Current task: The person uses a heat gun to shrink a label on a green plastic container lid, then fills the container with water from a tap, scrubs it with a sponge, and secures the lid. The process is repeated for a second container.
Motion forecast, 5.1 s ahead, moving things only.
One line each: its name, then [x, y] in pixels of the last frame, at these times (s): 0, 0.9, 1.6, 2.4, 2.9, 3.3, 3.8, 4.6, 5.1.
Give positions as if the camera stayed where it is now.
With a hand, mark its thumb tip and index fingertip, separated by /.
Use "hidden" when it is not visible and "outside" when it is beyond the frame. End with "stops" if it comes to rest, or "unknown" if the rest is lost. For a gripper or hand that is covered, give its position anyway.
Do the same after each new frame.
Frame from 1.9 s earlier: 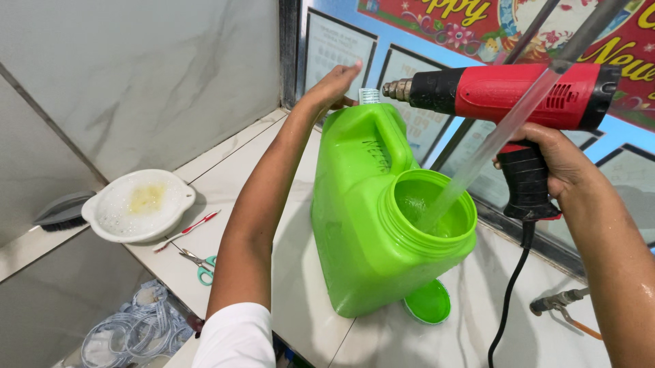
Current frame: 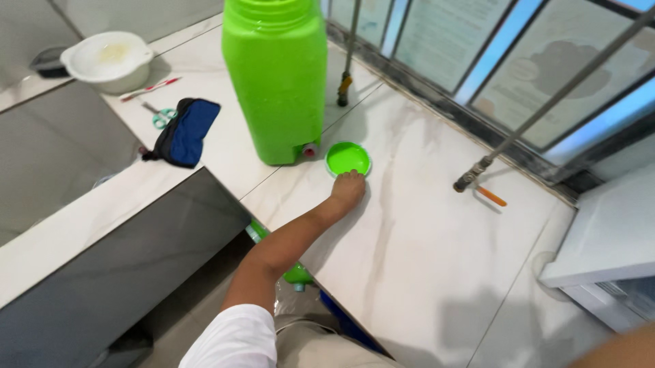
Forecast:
round green lid with printed seal: [348, 159] [224, 126] [274, 105] outside outside outside outside outside outside
left hand: [364, 189]/[359, 179] [197, 118]/[197, 115] [258, 85]/[258, 90] outside outside outside outside outside outside
right hand: [619, 161]/[637, 140] [337, 70]/[334, 59] [336, 77]/[333, 64] [336, 96]/[339, 72] [368, 122]/[358, 89] [350, 111]/[348, 80] [332, 97]/[337, 63] [330, 92]/[332, 60] [338, 101]/[339, 69]

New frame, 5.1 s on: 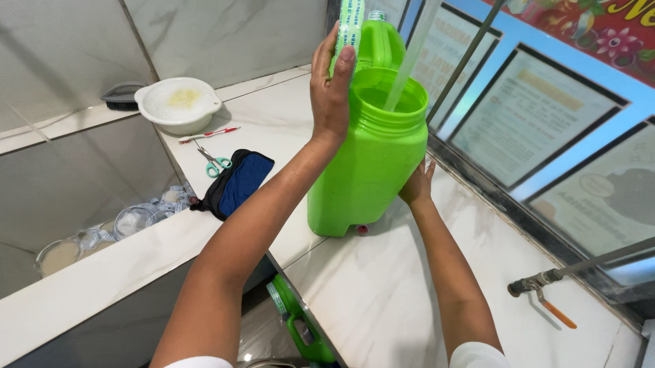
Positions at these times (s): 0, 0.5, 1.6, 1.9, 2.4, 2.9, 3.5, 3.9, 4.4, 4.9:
right hand: [389, 173]/[396, 144] [411, 196]/[410, 163] [383, 168]/[396, 139] [388, 157]/[397, 135] [390, 142]/[393, 130] [398, 175]/[410, 154] [404, 197]/[418, 182] [394, 171]/[404, 157] [391, 162]/[405, 146] [390, 161]/[399, 144]

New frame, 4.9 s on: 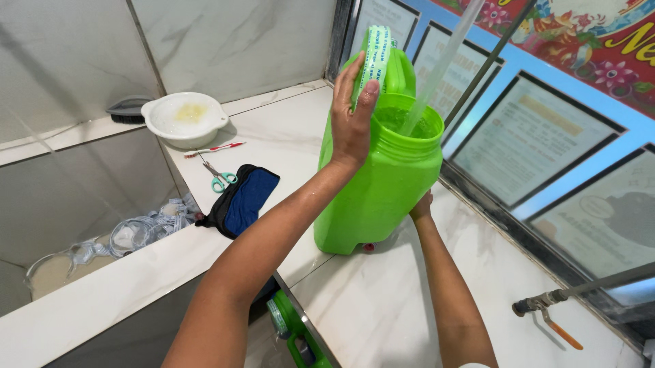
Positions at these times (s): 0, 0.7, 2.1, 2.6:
round green lid with printed seal: [374, 70] [368, 70] [391, 120] [392, 124]
left hand: [374, 85]/[363, 54] [369, 87]/[360, 59] [420, 128]/[412, 112] [413, 139]/[403, 120]
right hand: [394, 179]/[403, 162] [404, 224]/[424, 204] [426, 116]/[403, 99] [427, 125]/[406, 105]

